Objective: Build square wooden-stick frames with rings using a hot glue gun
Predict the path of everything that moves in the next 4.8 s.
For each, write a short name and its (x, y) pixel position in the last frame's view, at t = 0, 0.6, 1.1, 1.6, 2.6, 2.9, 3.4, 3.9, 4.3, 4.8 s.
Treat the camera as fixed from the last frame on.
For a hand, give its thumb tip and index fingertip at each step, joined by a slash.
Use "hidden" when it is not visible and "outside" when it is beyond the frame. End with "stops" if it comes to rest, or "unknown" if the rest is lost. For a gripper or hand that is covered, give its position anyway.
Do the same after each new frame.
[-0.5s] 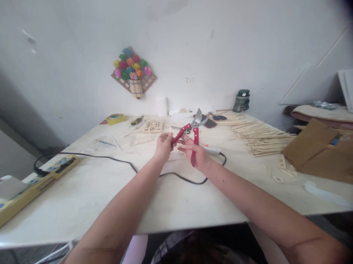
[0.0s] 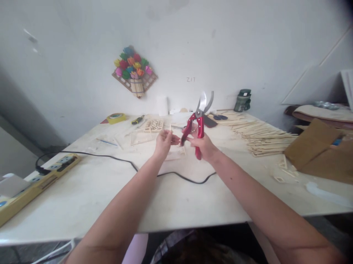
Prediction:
red-handled pruning shears: (197, 123) (195, 130) (195, 134) (192, 136) (190, 137) (190, 137) (190, 138) (190, 137) (189, 137) (192, 135)
short wooden stick: (170, 128) (172, 129) (172, 129) (175, 131) (179, 132) stops
left hand: (174, 129)/(171, 133) (174, 132)/(175, 133) (174, 132)/(175, 134) (178, 134)/(178, 136) (181, 136)/(179, 139) (181, 136)/(179, 139) (181, 137)/(179, 141) (180, 136)/(179, 141) (180, 136)/(179, 141) (182, 137)/(181, 146)
right hand: (191, 143)/(185, 128) (200, 143)/(198, 131) (200, 146)/(198, 134) (199, 149)/(197, 134) (196, 149)/(195, 136) (197, 149)/(196, 139) (198, 150)/(197, 141) (198, 150)/(195, 140) (199, 149)/(195, 139) (198, 147)/(198, 136)

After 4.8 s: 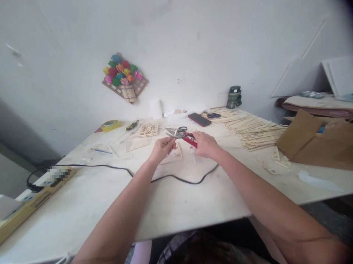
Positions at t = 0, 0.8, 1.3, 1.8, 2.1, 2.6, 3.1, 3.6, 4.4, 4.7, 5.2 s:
red-handled pruning shears: (186, 136) (186, 137) (187, 137) (187, 137) (188, 137) (186, 138) (192, 129) (213, 138) (216, 142) stops
short wooden stick: (175, 134) (176, 133) (176, 133) (176, 134) (177, 134) (176, 135) (176, 138) (170, 142) (170, 151) stops
left hand: (176, 140)/(175, 148) (177, 137)/(175, 147) (176, 138)/(175, 147) (178, 139)/(176, 148) (178, 140)/(176, 149) (177, 139)/(175, 148) (178, 139)/(177, 147) (170, 142)/(169, 144) (170, 153)/(169, 152) stops
right hand: (193, 147)/(192, 137) (192, 147)/(192, 134) (192, 147)/(193, 136) (194, 147)/(194, 137) (192, 147)/(193, 134) (193, 147)/(193, 137) (195, 139)/(199, 132) (211, 143)/(219, 137) (217, 139)/(216, 134) stops

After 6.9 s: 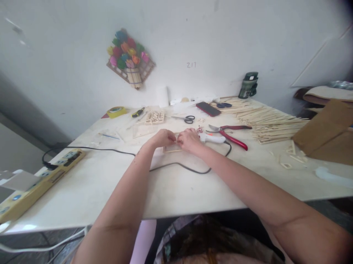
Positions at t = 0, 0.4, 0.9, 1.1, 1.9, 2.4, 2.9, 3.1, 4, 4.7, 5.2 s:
left hand: (174, 143)/(175, 142) (169, 142)/(170, 140) (170, 145)/(170, 143) (170, 146)/(170, 143) (169, 146)/(170, 144) (169, 146)/(170, 145) (170, 146)/(171, 144) (170, 146)/(171, 144) (170, 145)/(170, 142) (168, 145)/(163, 146) (169, 143)/(166, 142)

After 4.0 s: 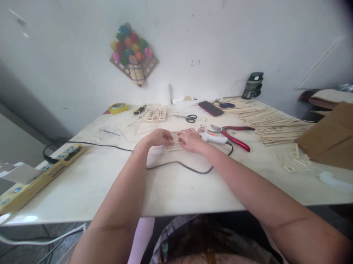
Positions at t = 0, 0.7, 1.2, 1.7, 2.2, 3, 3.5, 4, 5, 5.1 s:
red-handled pruning shears: (228, 133) (228, 133) (228, 133) (228, 133) (228, 133) (228, 133) (228, 133) (227, 131) (190, 118) (188, 118)
square wooden-stick frame with rings: (177, 141) (177, 141) (177, 139) (177, 134) (175, 121) (185, 119) (182, 116) (178, 114) (174, 111) (173, 111)
left hand: (171, 143)/(171, 141) (169, 144)/(163, 144) (170, 141)/(167, 140) (172, 137)/(167, 138) (169, 130)/(167, 129) (182, 132)/(181, 135) (183, 128)/(182, 131) (178, 126)/(177, 129) (168, 120)/(170, 124) (168, 120)/(169, 124)
right hand: (182, 142)/(179, 143) (181, 142)/(179, 143) (181, 142)/(179, 141) (184, 134)/(181, 134) (201, 118)/(201, 120) (199, 121)/(198, 123) (220, 121)/(220, 121) (231, 138)/(232, 137) (193, 131)/(190, 126) (189, 133)/(187, 128)

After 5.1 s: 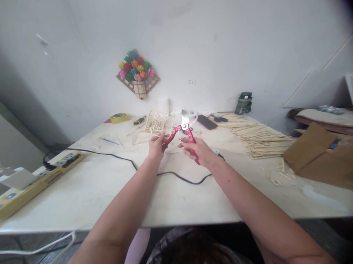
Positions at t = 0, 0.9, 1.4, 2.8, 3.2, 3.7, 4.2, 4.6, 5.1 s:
red-handled pruning shears: (183, 131) (187, 132) (183, 139) (189, 139) (191, 134) (185, 137) stops
square wooden-stick frame with rings: (170, 125) (168, 120) (162, 121) (169, 126) (161, 121) (168, 122) (169, 125) stops
left hand: (165, 132)/(166, 136) (172, 132)/(170, 134) (167, 133)/(166, 133) (167, 136)/(168, 136) (165, 132)/(166, 132) (170, 135)/(170, 134) (173, 135)/(172, 133) stops
right hand: (182, 145)/(182, 140) (179, 150)/(174, 139) (190, 152)/(188, 143) (198, 150)/(194, 143) (199, 146)/(197, 138) (195, 149)/(195, 136) (193, 149)/(195, 138) (193, 149)/(195, 140) (193, 149)/(194, 141)

